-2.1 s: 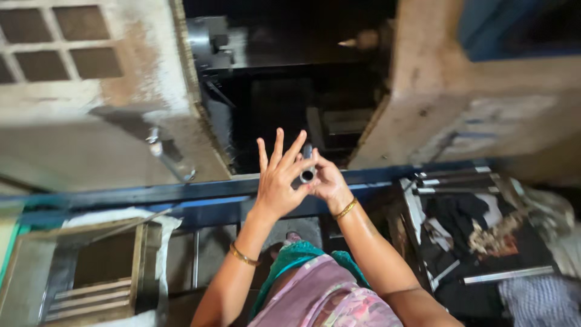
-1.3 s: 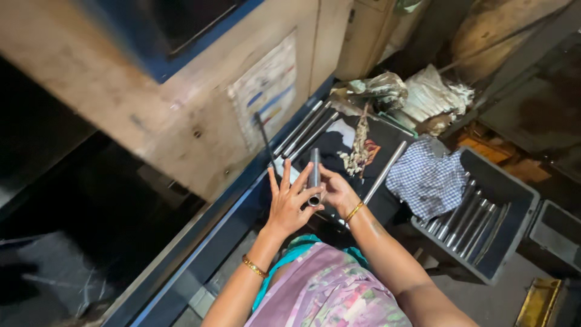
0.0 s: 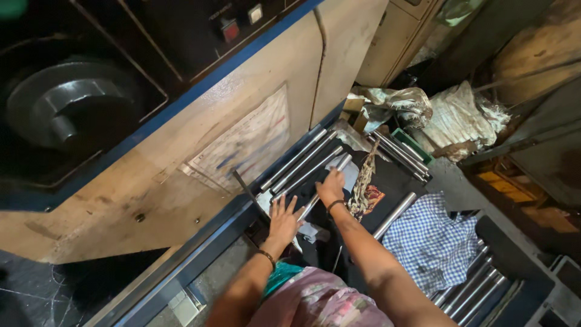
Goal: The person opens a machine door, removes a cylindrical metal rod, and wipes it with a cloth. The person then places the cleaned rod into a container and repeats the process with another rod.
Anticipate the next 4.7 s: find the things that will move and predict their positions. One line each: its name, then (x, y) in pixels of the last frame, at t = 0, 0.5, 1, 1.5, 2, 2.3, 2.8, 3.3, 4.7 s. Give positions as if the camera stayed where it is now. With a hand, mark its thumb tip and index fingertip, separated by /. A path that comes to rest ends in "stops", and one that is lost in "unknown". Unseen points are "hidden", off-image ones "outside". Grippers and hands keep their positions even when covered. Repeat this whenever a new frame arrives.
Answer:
dark steel rod with bright ends: (308, 174) (313, 176) (308, 174) (309, 193) (218, 282) (157, 320) outside outside outside
left hand: (305, 222)/(306, 205) (301, 208)/(297, 185) (304, 209)/(307, 193) (299, 211)/(305, 202) (225, 283)/(225, 263) (185, 310)/(181, 288) (52, 282)/(22, 269) outside outside
right hand: (314, 180)/(328, 166) (304, 183)/(298, 177) (305, 172)/(298, 162) (308, 181)/(312, 165) (235, 258)/(232, 240) (187, 288)/(181, 270) (35, 251)/(29, 228) outside (13, 171)/(16, 161)

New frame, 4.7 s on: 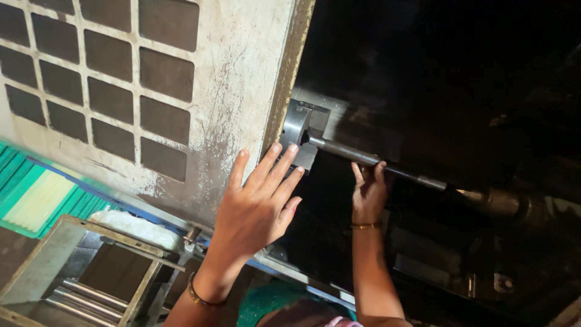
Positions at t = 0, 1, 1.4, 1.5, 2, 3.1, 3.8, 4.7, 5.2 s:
left hand: (298, 200)/(300, 169) (303, 181)/(307, 157) (310, 170)/(309, 154) (306, 169)/(308, 156) (307, 165)/(308, 158) (309, 162)/(308, 159) (307, 158)/(304, 157) (294, 157)/(292, 157) (298, 159)/(295, 157)
right hand: (383, 164)/(386, 158) (424, 196)/(449, 179) (571, 251)/outside (580, 251)/outside outside outside outside (577, 244)/outside outside

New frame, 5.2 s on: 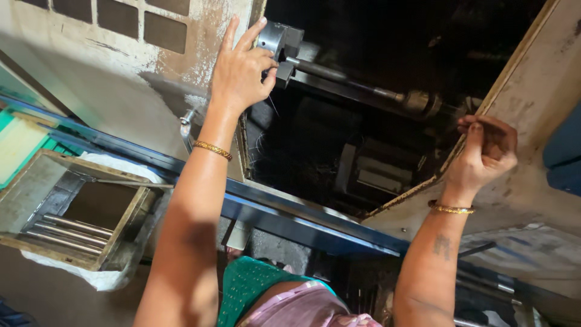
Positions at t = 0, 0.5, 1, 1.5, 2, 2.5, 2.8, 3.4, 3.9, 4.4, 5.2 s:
white sliding machine door with window grid: (141, 59) (141, 59) (141, 59) (141, 59) (141, 59) (141, 59) (141, 59) (136, 56) (125, 49) (126, 46) (114, 41)
beige sliding machine door: (517, 183) (517, 183) (517, 183) (517, 183) (517, 183) (517, 183) (517, 183) (517, 183) (517, 183) (517, 183) (431, 154)
left hand: (274, 69)/(271, 68) (273, 68)/(271, 70) (274, 67)/(271, 68) (274, 67)/(273, 65) (273, 67)/(274, 67) (273, 67)/(271, 67) (271, 66)/(272, 69) (269, 66)/(278, 57) (279, 66)/(260, 7) (286, 75)/(271, 14) (321, 93)/(313, 26)
right hand: (479, 124)/(484, 119) (480, 122)/(484, 119) (483, 124)/(485, 121) (484, 126)/(488, 122) (485, 125)/(490, 123) (484, 124)/(489, 122) (484, 123)/(489, 122) (483, 121)/(487, 118) (486, 126)/(492, 122) (491, 134)/(493, 131) (400, 107)/(443, 79)

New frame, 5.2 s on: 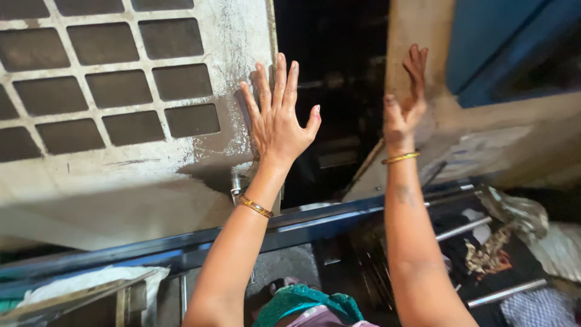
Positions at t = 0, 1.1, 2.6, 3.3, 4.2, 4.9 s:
white sliding machine door with window grid: (172, 154) (178, 153) (185, 153) stops
beige sliding machine door: (427, 118) (314, 137) stops
black cloth: (449, 254) (449, 254) (449, 254) (449, 254) (449, 254) (441, 309)
left hand: (316, 109)/(292, 61) (327, 117)/(305, 64) (320, 112)/(298, 67) (316, 153)/(320, 126) (351, 290)/(362, 267) (376, 298)/(387, 279)
right hand: (386, 94)/(403, 61) (385, 77)/(469, 53) (308, 153)/(334, 124) (306, 175)/(331, 151) (380, 267)/(391, 265) (446, 267)/(448, 259)

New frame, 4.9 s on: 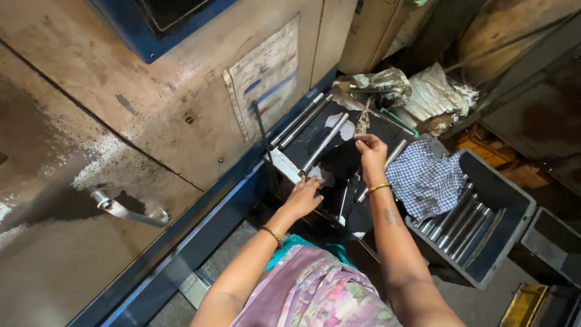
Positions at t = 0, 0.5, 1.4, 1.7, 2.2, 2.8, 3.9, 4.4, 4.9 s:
shiny machined steel rod: (324, 144) (324, 144) (324, 144) (324, 144) (324, 144) (324, 144) (324, 144) (324, 144) (307, 114)
black cloth: (345, 171) (341, 169) (299, 204) (305, 169) (320, 144) (293, 142) (286, 135) (274, 141) (270, 159)
left hand: (323, 198)/(323, 179) (321, 184)/(318, 166) (264, 169)/(313, 170) (279, 132)/(323, 133) (249, 111)/(299, 97) (283, 128)/(301, 125) (286, 133)/(283, 117) (263, 136)/(268, 130) (264, 154)/(266, 151)
right hand: (355, 138)/(353, 131) (356, 134)/(352, 126) (339, 151)/(333, 139) (341, 137)/(347, 121) (367, 120)/(341, 116) (319, 125)/(312, 96) (278, 169)/(272, 145) (296, 122)/(289, 116) (273, 137)/(276, 144)

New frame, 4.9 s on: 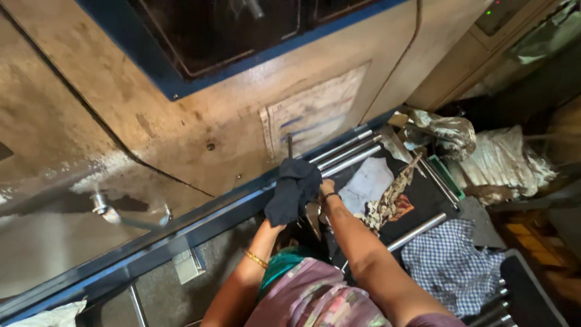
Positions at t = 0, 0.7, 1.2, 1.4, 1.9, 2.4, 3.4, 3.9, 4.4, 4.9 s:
shiny machined steel rod: (348, 163) (369, 187) (386, 182) (386, 179) (350, 235) (361, 258) (308, 178) (383, 184) (436, 219) (496, 224)
black cloth: (293, 191) (307, 186) (390, 208) (387, 212) (373, 189) (374, 197) (365, 211) (363, 205) (372, 230) (379, 253)
left hand: (290, 182)/(294, 176) (311, 179)/(311, 167) (403, 209)/(373, 156) (397, 199)/(362, 142) (383, 171)/(321, 100) (366, 189)/(356, 153) (368, 204)/(365, 192) (367, 218)/(361, 192) (370, 250)/(371, 215) (368, 269)/(379, 243)
right hand: (307, 164)/(307, 170) (348, 186)/(349, 191) (343, 224)/(342, 215) (339, 222)/(345, 206) (331, 233)/(339, 224) (412, 222)/(381, 187) (422, 230)/(387, 170) (373, 234)/(390, 171) (419, 214)/(406, 208) (538, 223)/(487, 217)

